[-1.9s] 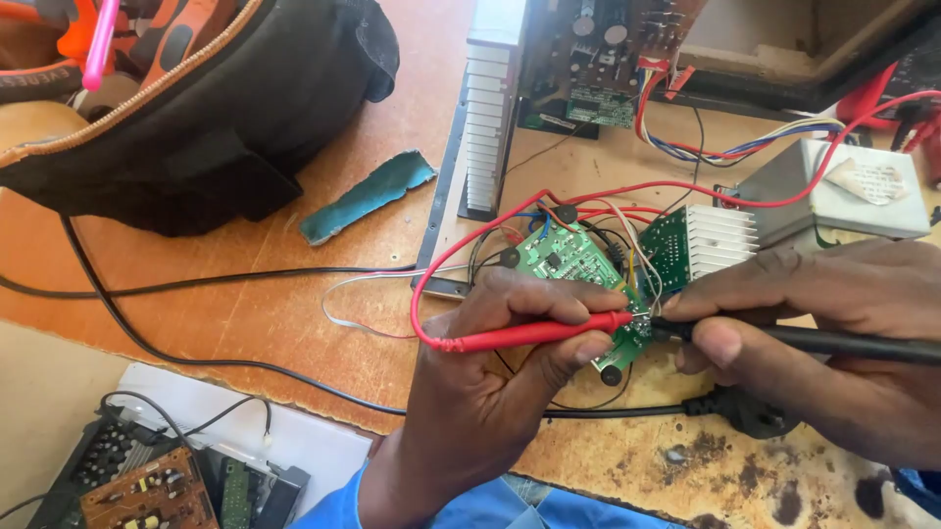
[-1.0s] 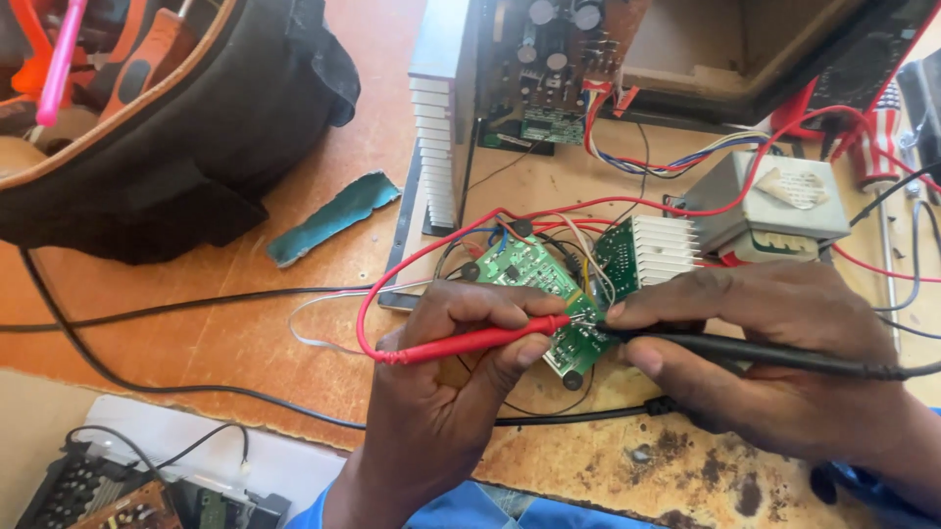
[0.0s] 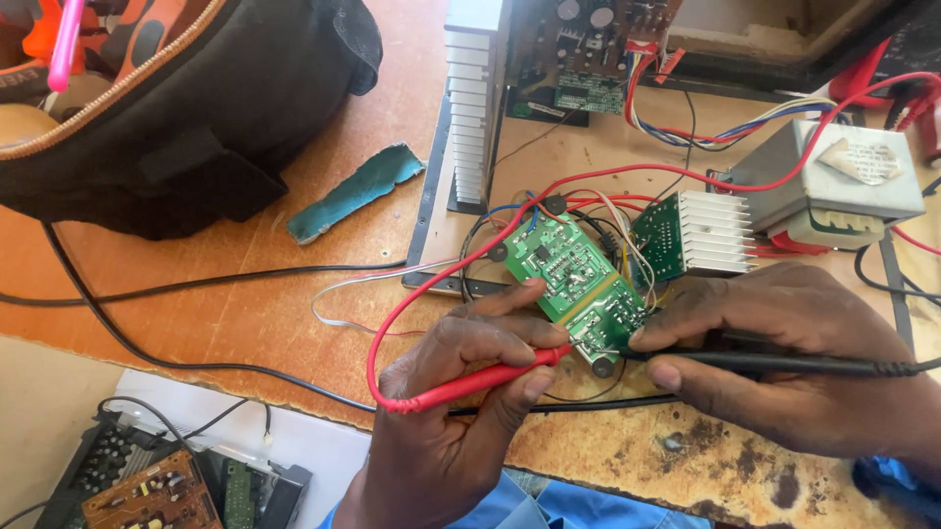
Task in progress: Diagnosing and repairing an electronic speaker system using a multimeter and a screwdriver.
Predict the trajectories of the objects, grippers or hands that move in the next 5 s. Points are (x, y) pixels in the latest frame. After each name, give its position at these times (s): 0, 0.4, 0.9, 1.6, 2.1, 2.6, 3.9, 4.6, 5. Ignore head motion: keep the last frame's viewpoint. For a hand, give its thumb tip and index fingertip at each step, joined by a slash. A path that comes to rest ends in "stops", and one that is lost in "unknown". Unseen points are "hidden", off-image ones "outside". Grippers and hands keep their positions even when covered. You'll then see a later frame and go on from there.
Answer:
red multimeter probe: (485, 379) (483, 382) (484, 384) (484, 385) (476, 386) (468, 369) (482, 248) (354, 187) (355, 241)
black multimeter probe: (762, 363) (763, 359) (760, 359) (760, 361) (811, 320) (787, 356) (831, 344) (714, 221) (608, 236)
small green and yellow power supply board: (576, 287) (576, 287) (576, 287) (576, 287) (576, 287) (576, 287) (608, 272) (514, 143) (479, 200)
left hand: (541, 373)/(534, 359) (541, 373)/(538, 360) (534, 374)/(531, 365) (537, 377)/(529, 366) (531, 375)/(519, 363) (524, 373)/(518, 355) (581, 324)/(571, 259) (472, 197)/(486, 220) (451, 250)/(468, 296)
right hand: (655, 377)/(636, 342) (652, 375)/(634, 343) (660, 368)/(640, 334) (657, 369)/(636, 336) (746, 328)/(716, 287) (688, 367)/(692, 312) (770, 374)/(756, 314) (573, 264)/(637, 147) (510, 263)/(541, 182)

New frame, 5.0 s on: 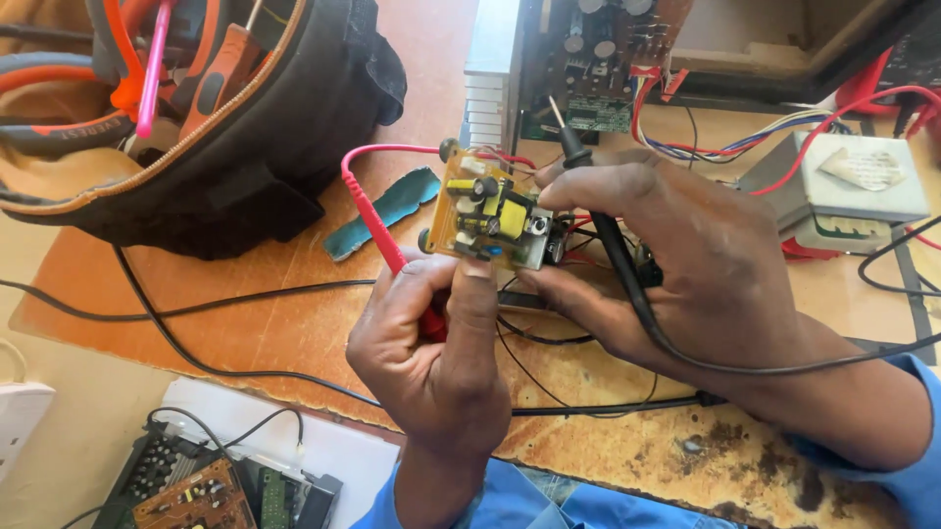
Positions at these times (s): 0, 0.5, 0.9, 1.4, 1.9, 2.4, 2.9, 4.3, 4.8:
red multimeter probe: (391, 253) (376, 277) (400, 277) (405, 278) (414, 277) (418, 279) (413, 278) (398, 267) (387, 267)
black multimeter probe: (612, 242) (604, 278) (621, 275) (626, 280) (624, 280) (643, 260) (644, 263) (655, 235) (668, 218)
small green and yellow power supply board: (497, 215) (518, 274) (536, 275) (535, 278) (538, 282) (553, 278) (557, 280) (541, 274) (535, 272)
left hand: (474, 258)/(489, 299) (444, 304)/(465, 275) (462, 283)/(473, 326) (482, 291)/(466, 342) (510, 306)/(472, 330) (524, 315)/(491, 316) (480, 290)/(497, 313) (452, 282)/(474, 313) (447, 272)/(470, 296)
right hand: (526, 269)/(550, 197) (558, 292)/(541, 249) (577, 281)/(561, 248) (582, 292)/(558, 253) (581, 297)/(564, 257) (594, 295)/(583, 244) (604, 294)/(586, 241) (590, 298)/(597, 201) (618, 252)/(612, 190)

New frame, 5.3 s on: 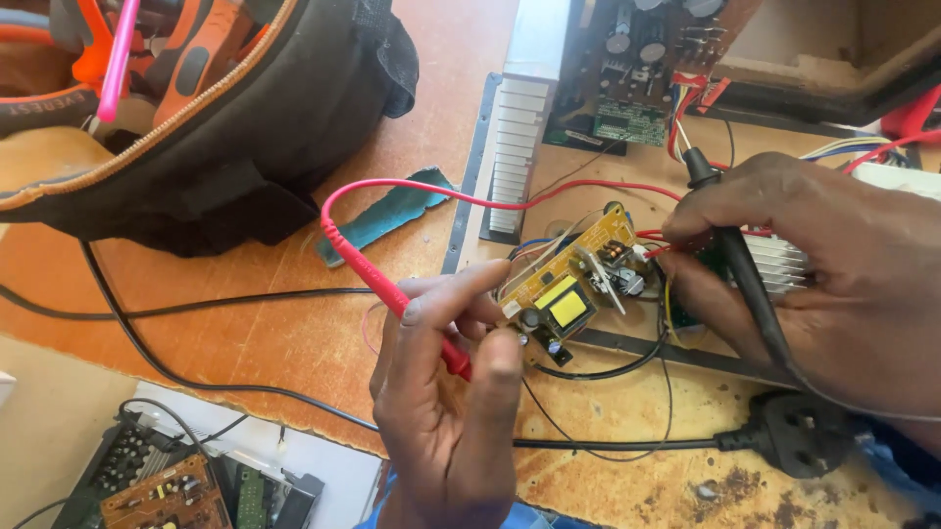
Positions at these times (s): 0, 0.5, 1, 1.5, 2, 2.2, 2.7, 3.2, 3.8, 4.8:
red multimeter probe: (400, 306) (476, 325) (455, 298) (451, 291) (452, 291) (456, 291) (456, 289) (456, 287) (473, 287) (490, 283)
black multimeter probe: (738, 262) (722, 329) (805, 328) (794, 333) (785, 338) (775, 350) stops
small green and yellow power supply board: (576, 291) (604, 275) (579, 288) stops
left hand: (494, 335)/(506, 271) (564, 349)/(585, 256) (521, 304)/(507, 221) (513, 284)/(516, 216) (508, 282)/(511, 216) (510, 284)/(513, 219) (508, 284)/(512, 215) (505, 286)/(510, 214) (501, 353)/(505, 214) (509, 357)/(531, 229)
right hand: (659, 252)/(676, 219) (628, 350)/(646, 303) (725, 324)/(720, 248) (732, 334)/(685, 267) (741, 344)/(703, 291) (717, 353)/(681, 298) stops

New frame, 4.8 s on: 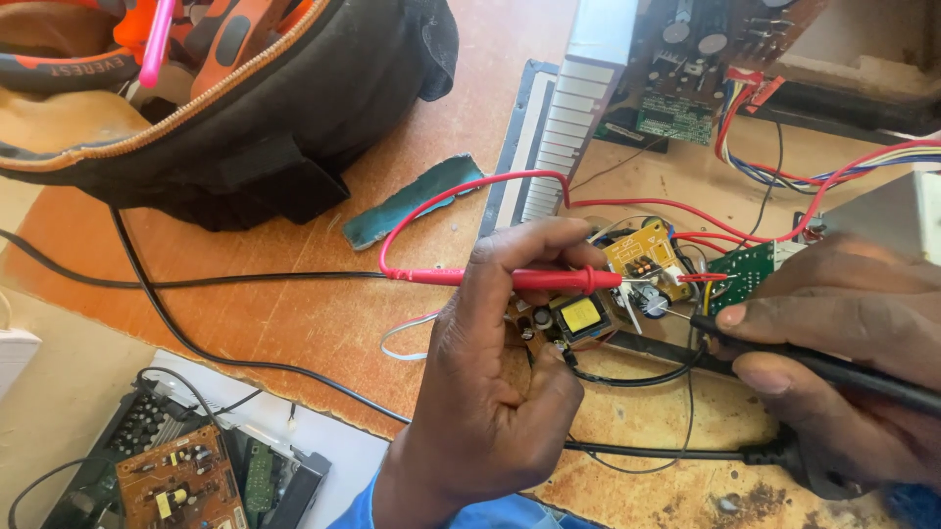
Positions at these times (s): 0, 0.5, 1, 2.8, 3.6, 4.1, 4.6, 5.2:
red multimeter probe: (515, 279) (511, 332) outside outside stops
black multimeter probe: (820, 366) (938, 409) outside outside hidden hidden hidden hidden
small green and yellow power supply board: (606, 294) (606, 294) hidden hidden outside (809, 109) (815, 133) (824, 201)
left hand: (541, 360)/(576, 229) (553, 369)/(622, 335) unknown
right hand: (755, 371)/(725, 310) (937, 447)/(793, 344) outside/(933, 230) outside (848, 193)/(847, 137) (850, 184)/(823, 124) (841, 186)/(796, 134) (839, 188)/(793, 197)

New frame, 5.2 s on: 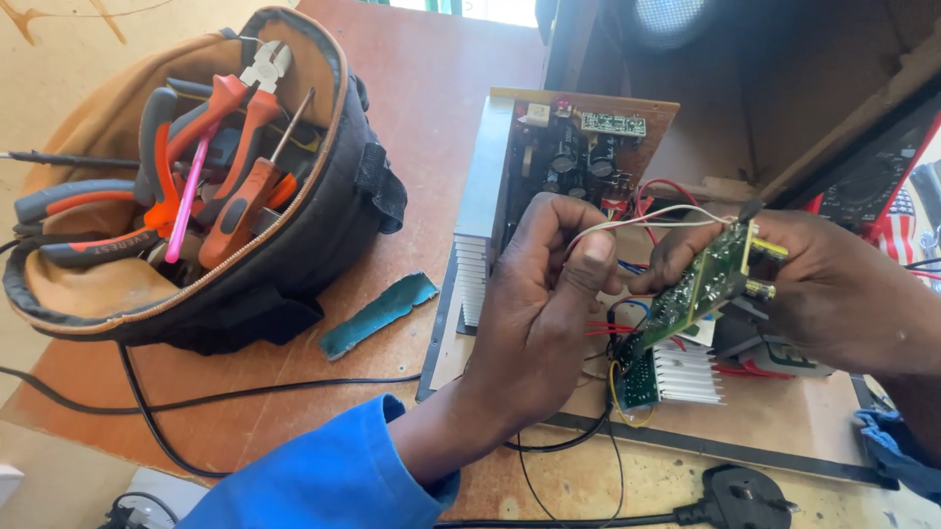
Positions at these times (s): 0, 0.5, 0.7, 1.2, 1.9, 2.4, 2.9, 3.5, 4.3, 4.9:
small green and yellow power supply board: (698, 287) (692, 227) (687, 218) (677, 218) (678, 244) (662, 239) (662, 222) (671, 227) (671, 262) (662, 251)
left hand: (602, 234)/(608, 250) (662, 284)/(654, 241) (649, 271)/(652, 222) (599, 237)/(626, 204) (603, 233)/(642, 209) (625, 286)/(652, 191) (644, 264)/(641, 169) (661, 281)/(655, 167) (657, 311)/(658, 200) (606, 300)/(571, 157)
right hand: (687, 284)/(659, 292) (679, 267)/(653, 249) (670, 274)/(643, 240) (690, 280)/(683, 208) (685, 269)/(664, 240) (667, 254)/(638, 234) (706, 230)/(647, 281) (660, 264)/(605, 280) (697, 328)/(671, 173) (685, 273)/(644, 208)

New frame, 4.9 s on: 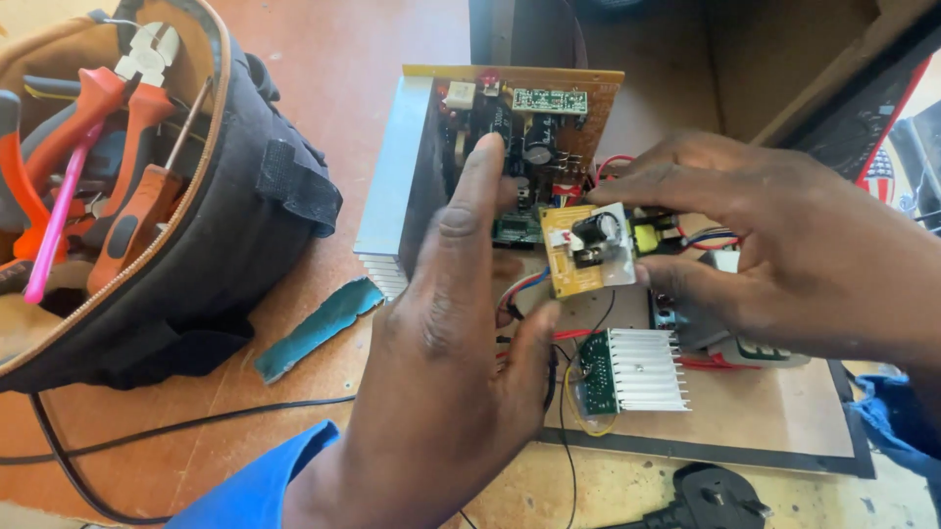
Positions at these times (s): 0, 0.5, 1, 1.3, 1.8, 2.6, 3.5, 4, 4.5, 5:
small green and yellow power supply board: (610, 245) (620, 243) (604, 233) (568, 275) (526, 302) (578, 279) (587, 283) (590, 289) (580, 296) (580, 295)
left hand: (543, 311)/(479, 147) (555, 316)/(543, 278) (577, 335)/(533, 298) (574, 363)/(548, 328) (559, 385)/(552, 321) (538, 389)/(498, 278) (569, 421)/(449, 243) (574, 419)/(460, 251) (602, 447)/(489, 265) (580, 428)/(472, 262)
right hand: (634, 272)/(590, 195) (651, 271)/(594, 229) (635, 262)/(603, 192) (589, 295)/(552, 222) (548, 323)/(516, 261) (590, 316)/(583, 244) (594, 306)/(576, 248) (596, 315)/(572, 252) (594, 312)/(533, 252) (599, 311)/(533, 267)

